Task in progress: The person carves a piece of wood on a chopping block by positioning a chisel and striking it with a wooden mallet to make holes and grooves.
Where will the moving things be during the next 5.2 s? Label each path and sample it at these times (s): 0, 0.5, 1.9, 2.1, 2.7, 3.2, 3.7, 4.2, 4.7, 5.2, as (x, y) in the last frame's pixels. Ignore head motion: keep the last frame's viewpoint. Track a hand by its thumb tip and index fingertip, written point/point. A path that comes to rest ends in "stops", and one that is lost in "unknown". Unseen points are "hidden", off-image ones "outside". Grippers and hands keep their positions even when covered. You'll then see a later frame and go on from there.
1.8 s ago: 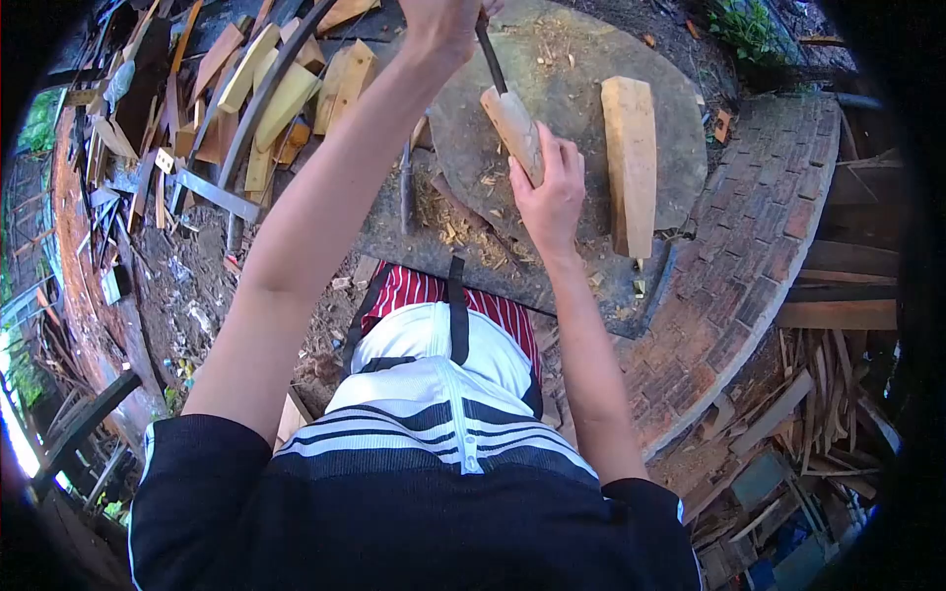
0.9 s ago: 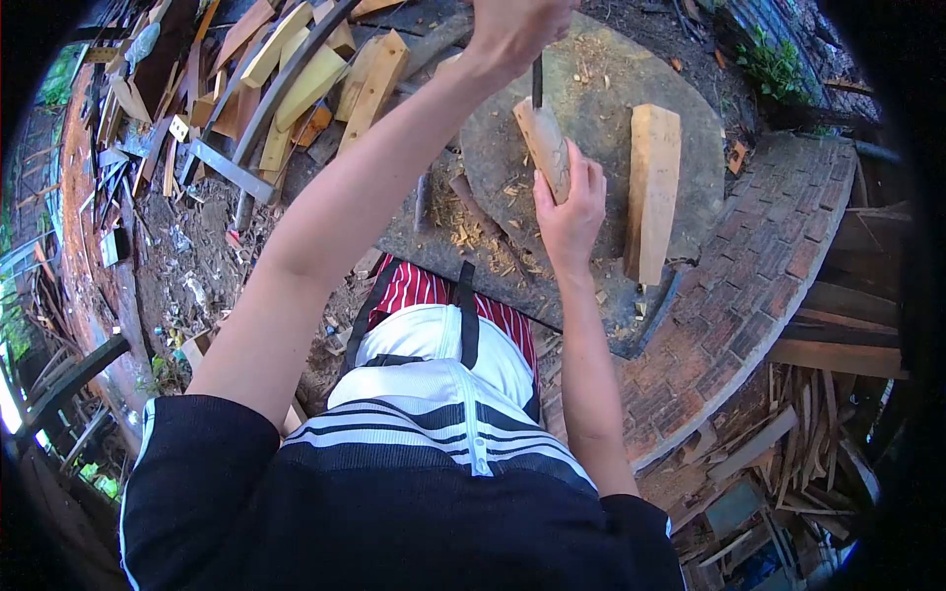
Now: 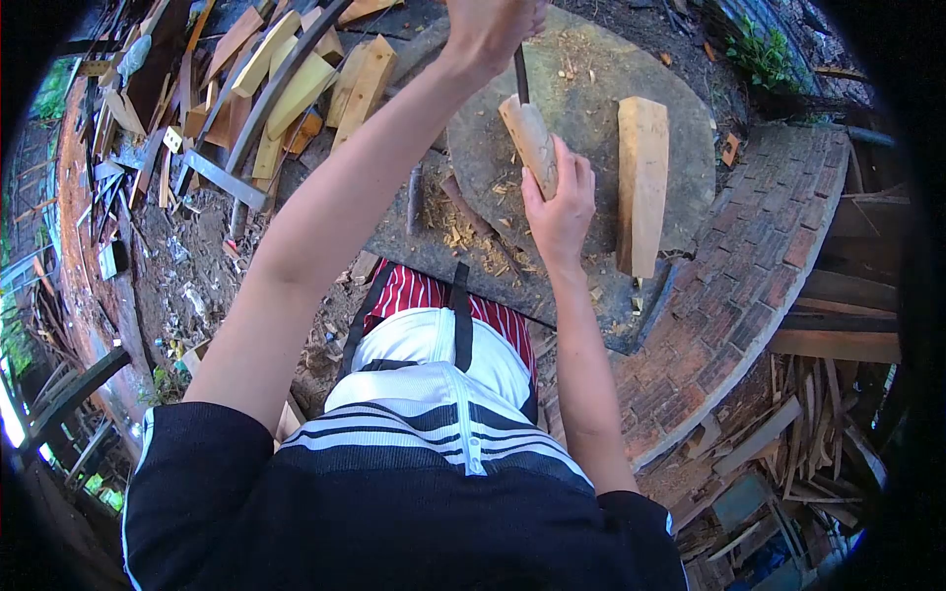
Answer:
long chisel with wooden handle: (516, 41) (514, 42) (545, 21) (551, 21) (559, 30) (536, 16) (501, 10) (388, 30) (443, 29) (542, 54)
small pale wood piece: (531, 143) (531, 143) (531, 143) (531, 143) (531, 143) (531, 143) (530, 146) (530, 154) (519, 167) (512, 125)
large tapered wooden mallet block: (641, 183) (641, 183) (790, 74) hidden hidden (640, 123) (621, 154) stops
left hand: outside outside (609, 13)/(583, 29) (608, 22)/(579, 33) (613, 34)/(584, 38) (599, 10)/(579, 23) outside outside outside outside/(554, 5)
right hand: (527, 174)/(556, 136) (530, 172)/(555, 135) (764, 158)/(783, 112) unknown

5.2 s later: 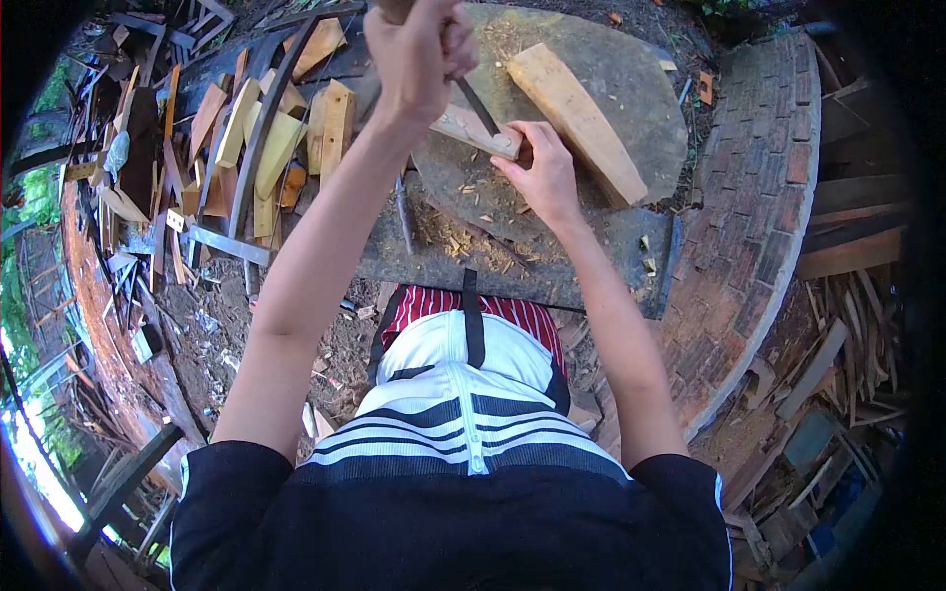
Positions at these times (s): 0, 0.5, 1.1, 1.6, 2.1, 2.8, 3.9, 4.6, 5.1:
long chisel with wooden handle: (443, 56) (496, 62) (506, 67) (511, 69) (511, 69) (490, 45) (528, 39) (529, 43) (500, 19)
small pale wood piece: (464, 127) (468, 126) (467, 127) (467, 127) (467, 127) (457, 103) (445, 99) stops
large tapered wooden mallet block: (578, 121) (578, 121) (578, 121) (578, 121) (578, 121) (578, 121) outside (608, 101) (602, 121)
left hand: outside/(436, 9) (523, 3)/(504, 15) (543, 12)/(520, 26) (551, 18)/(527, 32) (552, 19)/(531, 31) (523, 1)/(509, 14) (582, 40)/(558, 43) (586, 53)/(559, 55) (558, 18)/(542, 26)
right hand: (494, 163)/(510, 129) (494, 159)/(511, 126) (494, 162)/(510, 127) (497, 158)/(512, 127) (496, 162)/(511, 126) (489, 134)/(504, 100) (643, 68)/outside (605, 149)/(642, 112) (482, 139)/(497, 104)

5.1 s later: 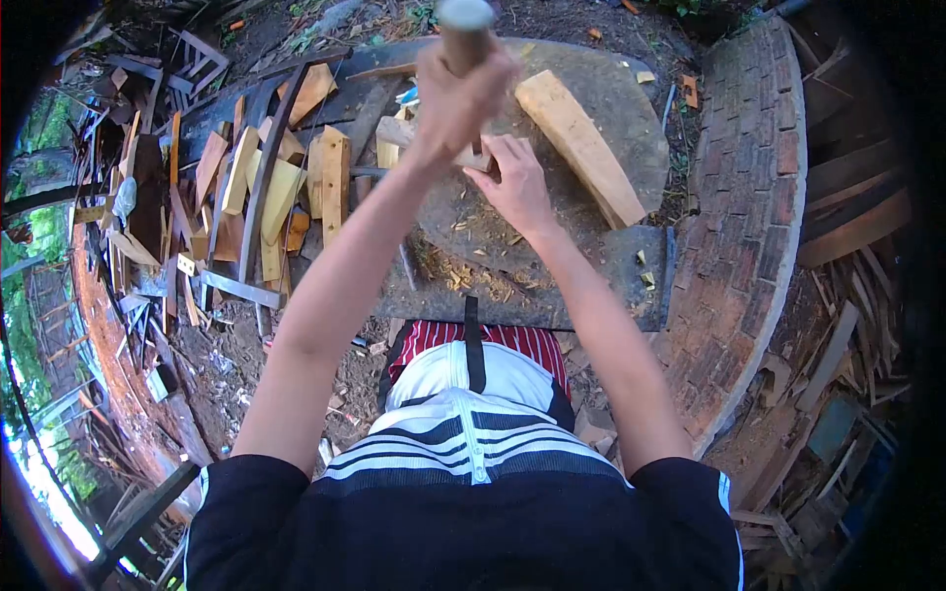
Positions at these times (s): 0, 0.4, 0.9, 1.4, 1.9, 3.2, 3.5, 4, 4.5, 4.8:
long chisel with wooden handle: (464, 66) (340, 96) (373, 122) (362, 104) (378, 109) (386, 107) (373, 105) (391, 107) (394, 112) (392, 96)
small pale wood piece: (427, 142) (451, 133) (457, 150) (452, 145) stops
large tapered wooden mallet block: (581, 146) (581, 146) (581, 146) (581, 146) (581, 146) (581, 146) (575, 135) (677, 14) (354, 61) (549, 90)
left hand: (516, 58)/(504, 67) (291, 53)/(294, 77) (355, 59)/(352, 93) (348, 43)/(344, 72) (385, 48)/(374, 67) (417, 71)/(409, 95) (409, 75)/(400, 98) (436, 92)/(428, 104) (442, 94)/(438, 107) (436, 77)/(425, 90)
right hand: (468, 177)/(479, 142) (457, 180)/(479, 152) (466, 133)/(427, 120) (466, 135)/(445, 126) (464, 133)/(446, 125) (466, 139)/(443, 121) (571, 171)/(603, 126) (559, 21)/outside (425, 135)/outside (556, 148)/(589, 86)

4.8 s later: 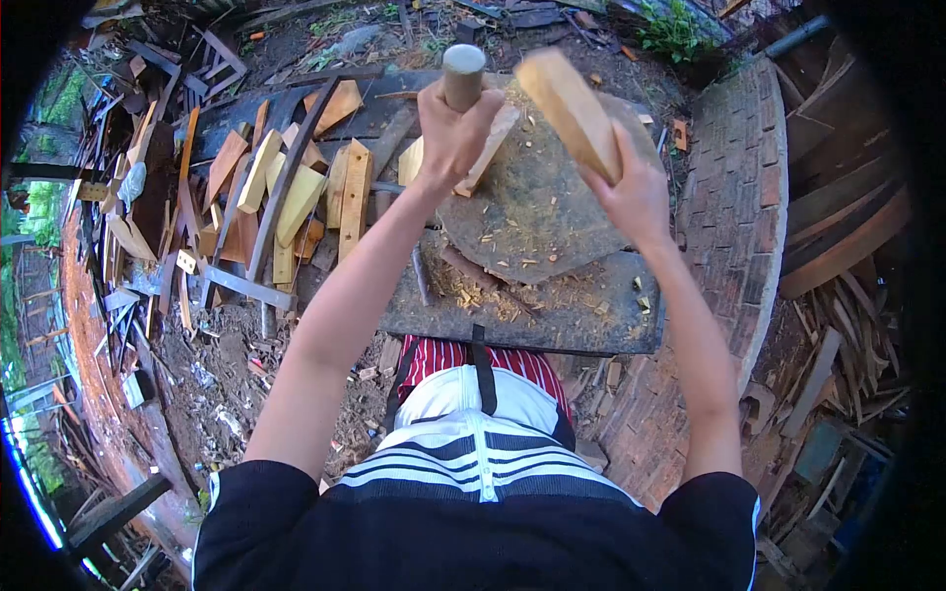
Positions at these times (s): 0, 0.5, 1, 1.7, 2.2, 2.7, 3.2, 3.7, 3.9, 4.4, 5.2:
long chisel with wooden handle: (460, 103) (465, 109) (421, 98) (427, 80) (494, 102) (507, 107) (490, 110) (506, 102) (504, 100) (517, 112) (507, 97)
large tapered wooden mallet block: (576, 121) (587, 167) (587, 167) (587, 167) (587, 167) (587, 167) (587, 167) (582, 161) (612, 87) (729, 102) (595, 177)
left hand: (501, 93)/(488, 103) (494, 84)/(482, 95) (421, 48)/(406, 63) outside/(415, 27) (487, 19)/(487, 67) (535, 48)/(512, 79) (513, 66)/(497, 83) (545, 87)/(532, 102) (540, 88)/(523, 104) (557, 104)/(537, 111) (546, 74)/(531, 88)
right hand: (582, 170)/(612, 119) (448, 191)/(496, 150) (452, 193)/(490, 155) (487, 196)/(507, 167) (490, 198)/(510, 175) (489, 198)/(511, 178) (489, 197)/(511, 178) (585, 205)/(617, 177) (616, 149)/(640, 132) (683, 111)/(726, 34) (481, 192)/(510, 166)

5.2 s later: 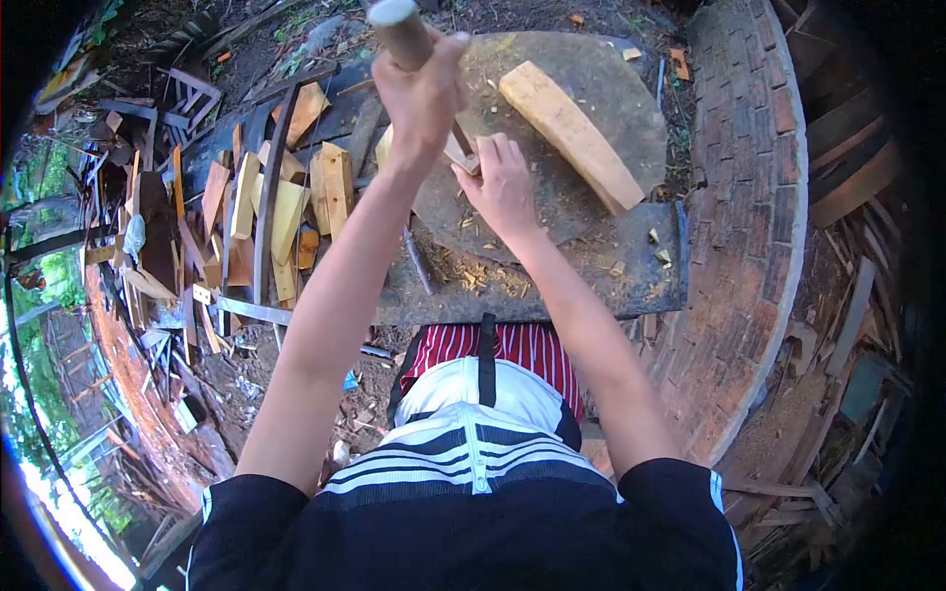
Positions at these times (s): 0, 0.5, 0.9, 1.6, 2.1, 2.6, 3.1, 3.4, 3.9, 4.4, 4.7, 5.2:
long chisel with wooden handle: (424, 77) (384, 93) (324, 117) (380, 79) (380, 81) (410, 73) (408, 64) (399, 71) (402, 60) (389, 61) (376, 77) (327, 101)
small pale wood piece: (442, 140) (442, 140) (467, 164) (470, 173) (471, 174) (471, 174) (471, 174) (471, 174) (471, 174) (471, 174) (471, 174) (471, 145)
large tapered wooden mallet block: (572, 134) (572, 134) (572, 134) (572, 134) (572, 134) (572, 134) outside outside (529, 11) (561, 126) stops
left hand: (461, 36)/(449, 57) (368, 44)/(360, 61) (288, 64)/(285, 87) (347, 15)/(344, 42) (349, 19)/(346, 48) (434, 26)/(420, 45) (442, 30)/(428, 49) (434, 35)/(426, 55) (437, 32)/(425, 54) (405, 13)/(394, 29) (357, 25)/(347, 43) (286, 53)/(291, 75)
right hand: (450, 174)/(475, 139) (462, 172)/(474, 143) (488, 125)/(448, 109) (471, 203)/(477, 139) (468, 203)/(475, 139) (482, 184)/(506, 125) (555, 60)/(582, 8) (477, 68)/outside (538, 80)/outside (451, 197)/(475, 145) (462, 197)/(478, 149) (488, 159)/(466, 125)

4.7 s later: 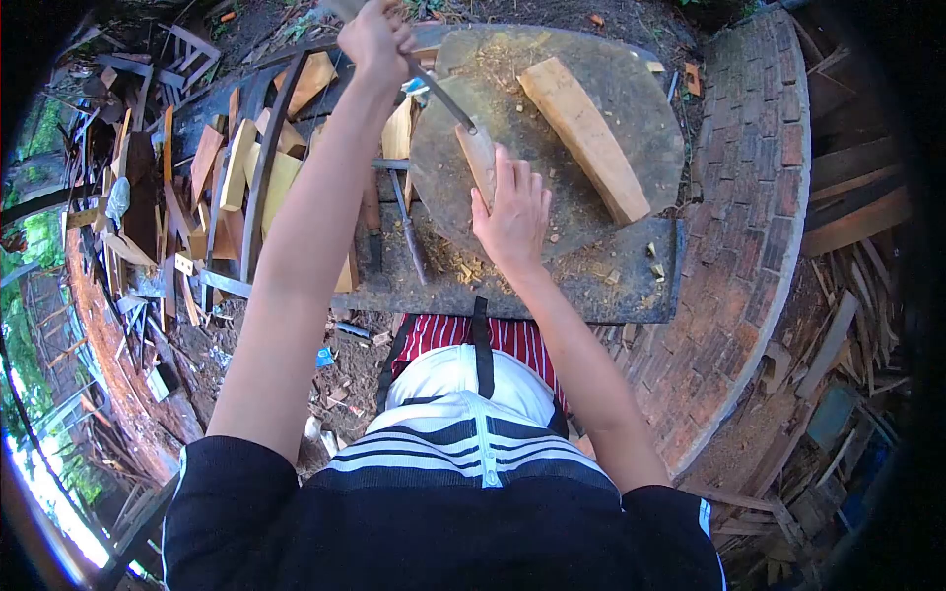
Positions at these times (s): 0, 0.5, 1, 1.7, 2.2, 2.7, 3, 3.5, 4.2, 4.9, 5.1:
long chisel with wooden handle: (402, 56) (346, 76) (413, 58) (427, 66) (427, 37) (437, 45) (441, 45) (440, 45) (375, 94) (341, 136) (348, 126)
small pale wood piece: (483, 170) (491, 142) (492, 142) (498, 143) (498, 143) (498, 143) (498, 143) (498, 143) (498, 143) (469, 127) (474, 128)
large tapered wooden mallet block: (585, 137) (585, 137) (585, 137) (585, 137) (590, 115) outside outside (602, 130) stops
left hand: outside/(376, 16) (309, 18)/(311, 42) outside/(409, 18) outside/(438, 29) (466, 13)/(449, 36) (480, 14)/(468, 38) (492, 18)/(474, 41) (490, 21)/(474, 46) (362, 48)/(349, 64) (323, 66)/(315, 90) (331, 57)/(323, 83)
right hand: (476, 194)/(500, 148) (508, 159)/(491, 122) (510, 161)/(488, 117) (510, 156)/(490, 119) (592, 161)/(621, 124) (514, 57)/outside (536, 53)/outside (543, 161)/(569, 108) (486, 156)/(500, 119) (516, 161)/(497, 139) (528, 179)/(520, 162)

